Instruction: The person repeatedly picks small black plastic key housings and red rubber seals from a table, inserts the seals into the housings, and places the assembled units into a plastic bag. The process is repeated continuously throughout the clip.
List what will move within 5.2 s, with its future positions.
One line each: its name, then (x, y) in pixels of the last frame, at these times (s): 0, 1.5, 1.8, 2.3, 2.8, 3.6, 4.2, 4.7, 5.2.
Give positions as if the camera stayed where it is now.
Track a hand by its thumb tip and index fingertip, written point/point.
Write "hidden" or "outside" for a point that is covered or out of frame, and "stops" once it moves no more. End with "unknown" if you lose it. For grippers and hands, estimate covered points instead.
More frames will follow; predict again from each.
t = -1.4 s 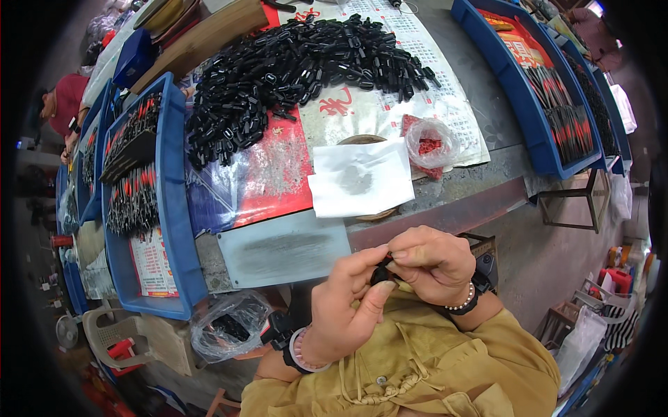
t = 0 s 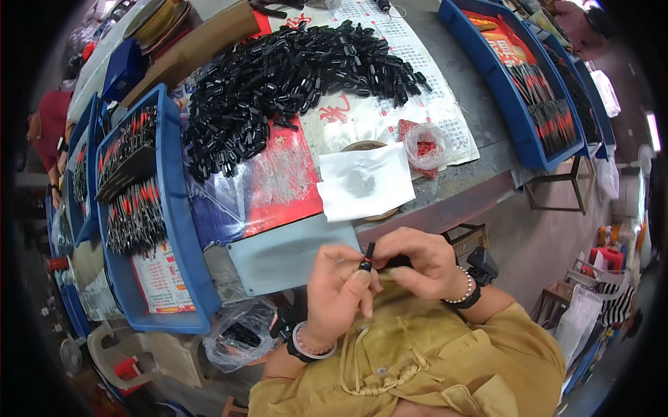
black plastic key housing: (366, 261) (322, 251) (326, 249) (339, 241) (354, 252) (354, 274) (367, 264) (372, 265) (308, 220)
left hand: (360, 273)/(354, 252) (314, 253)/(330, 235) (316, 247)/(329, 225) (329, 245)/(347, 224) (338, 256)/(362, 236) (351, 281)/(347, 260) (364, 272)/(353, 257) (372, 271)/(359, 244) (323, 226)/(328, 214)
right hand: (388, 267)/(381, 253) (452, 283)/(449, 291) (509, 228)/(503, 234) (532, 217)/(525, 223) (514, 232)/(506, 247) (363, 260)/(357, 254) (373, 246)/(368, 244) (380, 253)/(374, 250) (444, 195)/(437, 190)

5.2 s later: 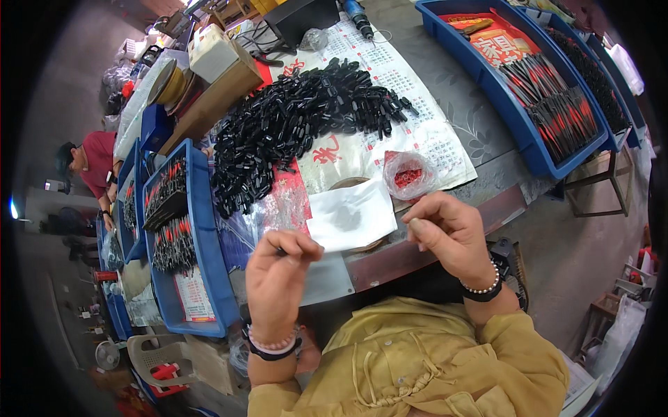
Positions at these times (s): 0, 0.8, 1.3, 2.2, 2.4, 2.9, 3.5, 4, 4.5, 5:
black plastic key housing: hidden (341, 133) (342, 258) (360, 302) (350, 298) (353, 294) (355, 291) (327, 278) (339, 228) (340, 233)
left hand: (295, 257)/(298, 247) (344, 138)/(340, 128) (341, 259)/(344, 247) (356, 308)/(363, 298) (346, 305)/(358, 294) (353, 298)/(361, 288) (353, 295)/(359, 287) (325, 286)/(330, 272) (330, 244)/(334, 227) (336, 239)/(337, 227)
right hand: (414, 226)/(408, 221) (431, 244)/(428, 240) (363, 281)/(356, 257) (392, 250)/(391, 242) (414, 178)/(414, 173) (410, 176)/(413, 175) (409, 180)/(410, 173) (411, 170)/(418, 166) (417, 183)/(415, 177) (403, 222)/(400, 218)

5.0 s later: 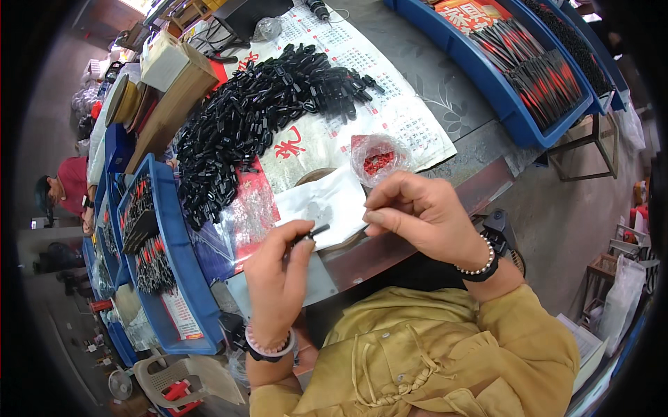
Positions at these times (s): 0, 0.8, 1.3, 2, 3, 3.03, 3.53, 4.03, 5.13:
black plastic key housing: (311, 234) (328, 282) (331, 288) (337, 282) (304, 278) (300, 278) (244, 289) (247, 269) hidden
left hand: (308, 241)/(307, 227) (328, 293)/(324, 277) (333, 294)/(325, 273) (337, 294)/(326, 276) (299, 285)/(314, 271) (295, 284)/(310, 272) (218, 260)/(240, 270) (230, 224)/(243, 221) (292, 130)/(295, 117)
right hand: (378, 213)/(374, 209) (337, 264)/(330, 261) (341, 284)/(334, 273) (345, 287)/(340, 276) (393, 166)/(391, 162) (394, 161)/(391, 156) (377, 159)/(377, 158) (376, 158)/(372, 150) (371, 165)/(374, 159)

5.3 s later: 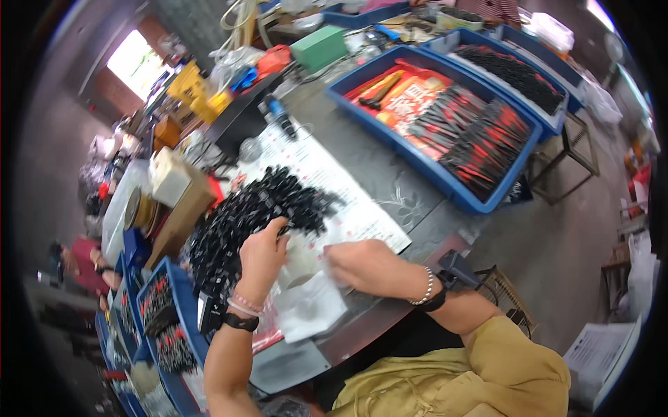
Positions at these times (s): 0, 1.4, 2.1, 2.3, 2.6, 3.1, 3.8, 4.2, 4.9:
black plastic key housing: hidden (283, 353) (306, 346) (311, 352) (304, 358) (289, 356) (297, 313) (291, 334) (324, 355)
left hand: (286, 236)/(284, 223) (277, 357)/(284, 348) (307, 357)/(297, 347) (302, 358)/(307, 351) (302, 359)/(303, 349) (283, 364)/(288, 354) (299, 325)/(303, 314) (295, 339)/(288, 326) (324, 363)/(321, 355)
right hand: (337, 270)/(340, 263) (322, 360)/(315, 353) (321, 351)/(321, 347) (323, 358)/(327, 357) (321, 358)/(317, 353) (345, 349)/(344, 347) (359, 340)/(358, 338) (349, 335)/(345, 332) (329, 345)/(323, 342)

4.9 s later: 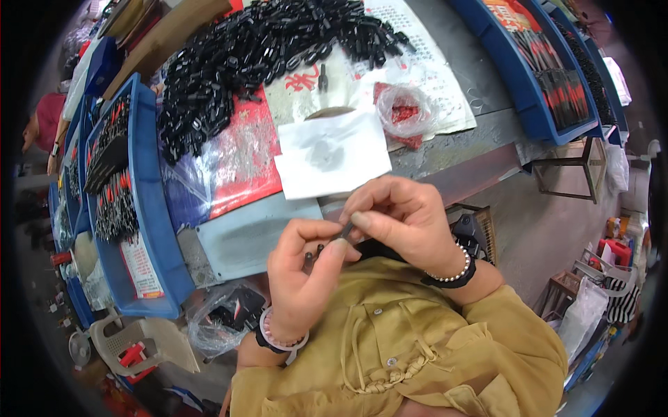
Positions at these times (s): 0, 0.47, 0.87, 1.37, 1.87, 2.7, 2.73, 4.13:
black plastic key housing: (342, 234) (361, 232) (378, 241) (368, 225) (355, 222) (344, 236) (344, 236) hidden
black plastic key housing: (323, 78) (323, 78) (323, 78) (323, 78) (323, 78) (323, 78) (323, 78) (341, 138)
red rubber seal: hidden hidden hidden (368, 221) (355, 223) hidden hidden hidden
left hand: (336, 246)/(332, 233) (353, 232)/(354, 201) (374, 247)/(359, 210) (366, 243)/(351, 215) (353, 241)/(340, 220) (333, 236)/(340, 217) (333, 236)/(339, 216) (334, 149)/(328, 154)
right hand: (360, 217)/(350, 212) (374, 212)/(366, 204) (380, 231)/(397, 219) (370, 233)/(380, 217) (370, 228)/(369, 220) (349, 210)/(340, 209) (347, 214)/(338, 214) (417, 190)/(399, 169)

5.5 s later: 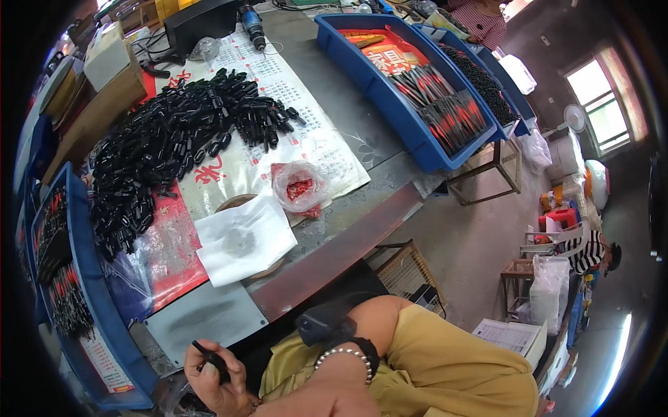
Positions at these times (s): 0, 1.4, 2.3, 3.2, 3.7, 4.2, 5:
black plastic key housing: (212, 360) (230, 310) (242, 281) (274, 321) (279, 318) (271, 313) (275, 317)
left hand: (199, 361)/(199, 338) (230, 322)/(226, 302) (237, 287)/(233, 271) (283, 327)/(261, 308) (291, 329)/(268, 308) (276, 325)/(259, 309) (272, 328)/(264, 320)

